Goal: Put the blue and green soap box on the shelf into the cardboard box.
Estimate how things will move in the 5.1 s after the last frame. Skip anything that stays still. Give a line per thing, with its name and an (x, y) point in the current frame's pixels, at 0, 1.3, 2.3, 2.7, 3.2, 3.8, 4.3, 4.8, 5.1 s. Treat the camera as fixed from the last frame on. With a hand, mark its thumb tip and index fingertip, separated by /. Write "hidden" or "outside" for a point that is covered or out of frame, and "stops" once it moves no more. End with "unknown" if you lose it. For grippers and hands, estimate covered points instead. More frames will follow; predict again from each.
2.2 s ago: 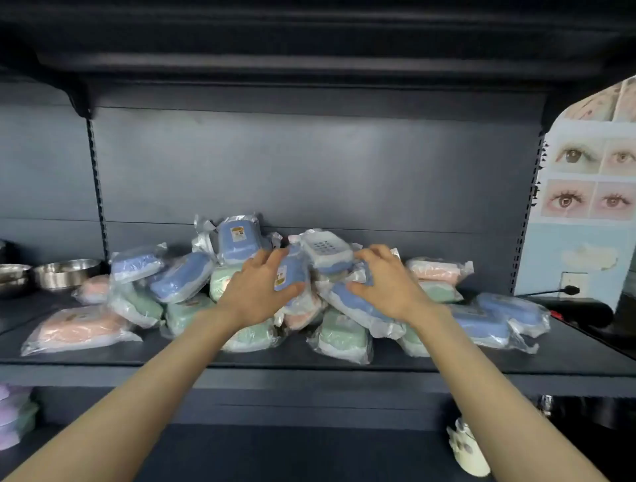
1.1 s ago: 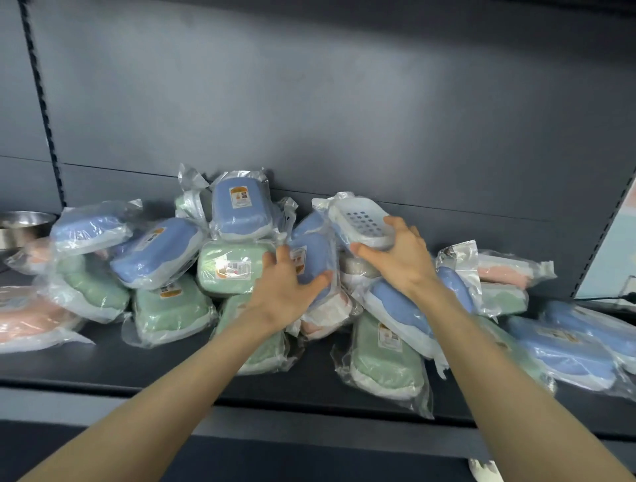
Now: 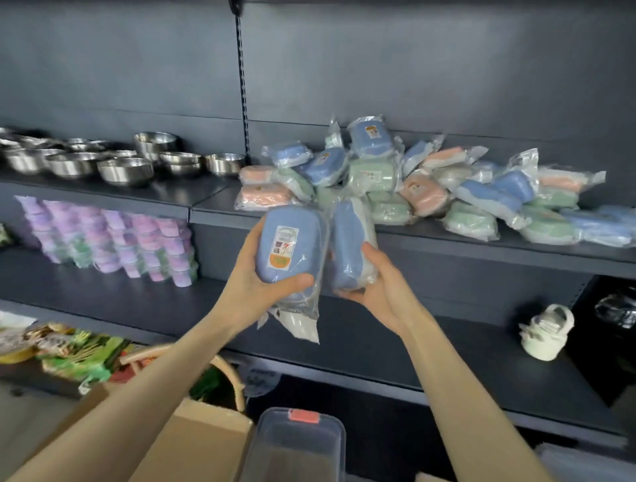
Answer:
blue soap box: (291, 253) (55, 424) (102, 425) (88, 430) stops
blue soap box: (352, 244) (90, 422) (125, 436) (123, 441) stops
left hand: (313, 278)/(280, 218) (59, 417)/(55, 414) (95, 430)/(96, 421) (87, 383)/(99, 374) (102, 314)/(124, 283) (257, 238)/(270, 196) (362, 207)/(362, 182) (399, 197)/(372, 193) (404, 198)/(370, 197)
right hand: (355, 247)/(344, 246) (80, 425)/(101, 424) (129, 440)/(143, 443) (123, 394)/(141, 387) (155, 326)/(180, 301) (335, 254)/(358, 213) (408, 209)/(421, 186) (419, 189)/(432, 173) (415, 192)/(430, 174)

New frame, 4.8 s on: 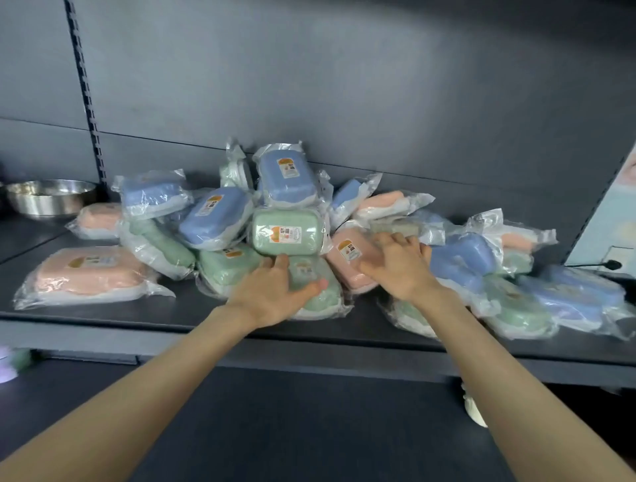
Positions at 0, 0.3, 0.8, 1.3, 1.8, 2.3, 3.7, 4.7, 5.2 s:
green soap box: (312, 286) (312, 286) (302, 289) (303, 292) (300, 298) (183, 395) outside outside outside
pink soap box: (353, 259) (352, 258) (354, 267) (358, 266) (374, 270) (356, 359) outside outside outside
left hand: (326, 280)/(288, 262) (335, 279)/(286, 266) (315, 281)/(283, 266) (311, 277)/(287, 264) (303, 290)/(280, 269) (180, 477)/(136, 346) outside outside outside
right hand: (356, 259)/(371, 231) (350, 260)/(369, 230) (349, 266)/(367, 249) (352, 265)/(371, 236) (370, 277)/(400, 244) (360, 371)/(403, 312) outside outside outside

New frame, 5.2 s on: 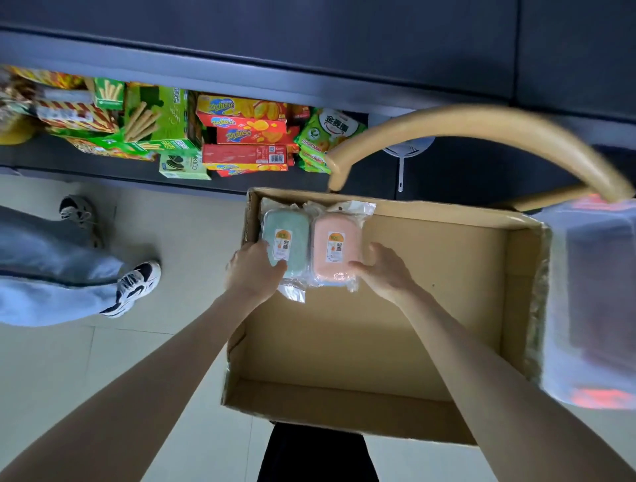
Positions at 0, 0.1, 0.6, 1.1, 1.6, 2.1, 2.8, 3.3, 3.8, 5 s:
left hand: (281, 255)/(271, 246) (294, 260)/(284, 236) unknown
right hand: (346, 258)/(365, 245) (363, 260)/(378, 239) unknown

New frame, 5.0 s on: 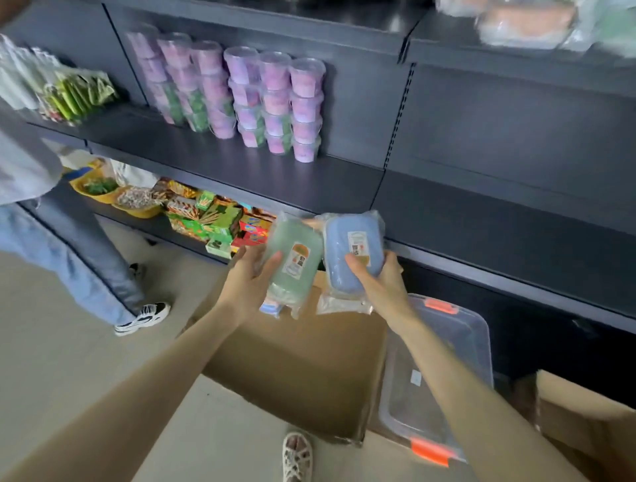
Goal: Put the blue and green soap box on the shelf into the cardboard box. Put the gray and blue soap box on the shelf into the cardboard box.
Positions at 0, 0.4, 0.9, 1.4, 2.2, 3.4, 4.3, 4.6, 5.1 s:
green soap box: (293, 261) (288, 291) (306, 311) (305, 310) (300, 313) stops
blue soap box: (353, 250) (322, 285) (333, 310) (330, 309) (331, 317) stops
left hand: (279, 249)/(277, 245) (278, 273)/(272, 275) (297, 296)/(291, 299) (293, 301)/(291, 300) (339, 229)/(349, 212) outside outside outside outside
right hand: (345, 256)/(365, 248) (316, 279)/(327, 282) (328, 303)/(338, 317) (329, 305)/(347, 299) (372, 246)/(386, 236) outside outside outside outside

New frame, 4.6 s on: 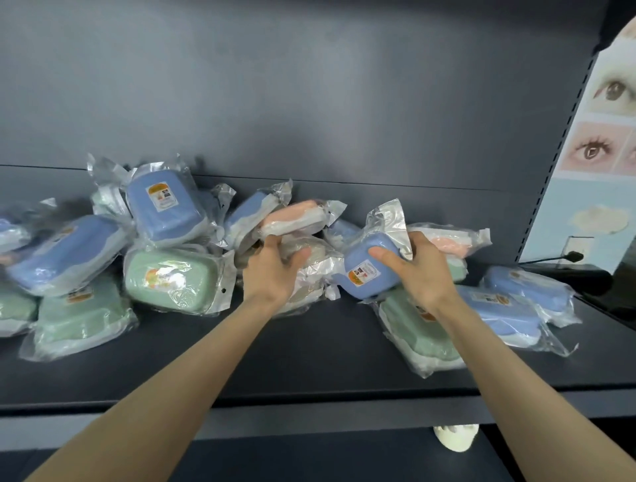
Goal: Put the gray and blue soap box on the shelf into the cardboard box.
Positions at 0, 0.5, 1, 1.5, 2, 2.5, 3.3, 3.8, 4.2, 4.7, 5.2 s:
gray soap box: (303, 258) (290, 277) (196, 354) outside hidden hidden outside outside outside outside outside
blue soap box: (368, 265) (366, 264) (319, 334) outside hidden hidden outside outside outside hidden hidden
left hand: (307, 246)/(283, 241) (289, 265)/(278, 242) (200, 345)/(182, 310) outside unknown
right hand: (369, 245)/(387, 241) (383, 242)/(404, 255) (343, 337)/(363, 340) outside unknown

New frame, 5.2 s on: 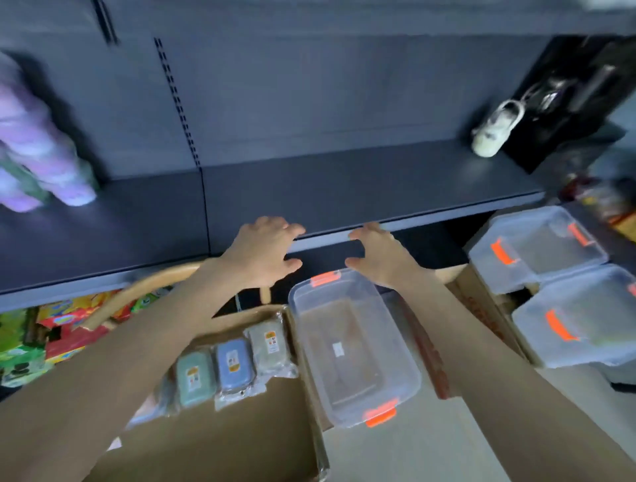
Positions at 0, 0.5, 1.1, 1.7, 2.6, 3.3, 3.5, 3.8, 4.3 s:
gray soap box: outside outside outside outside outside outside outside (573, 147) (285, 419)
green soap box: outside outside outside outside outside outside outside outside (425, 375)
left hand: (301, 256)/(303, 224) (609, 136)/(589, 77) outside outside outside outside outside outside (326, 478)/(297, 442)
right hand: (347, 257)/(349, 232) outside outside outside outside outside outside outside (405, 363)/(413, 299)

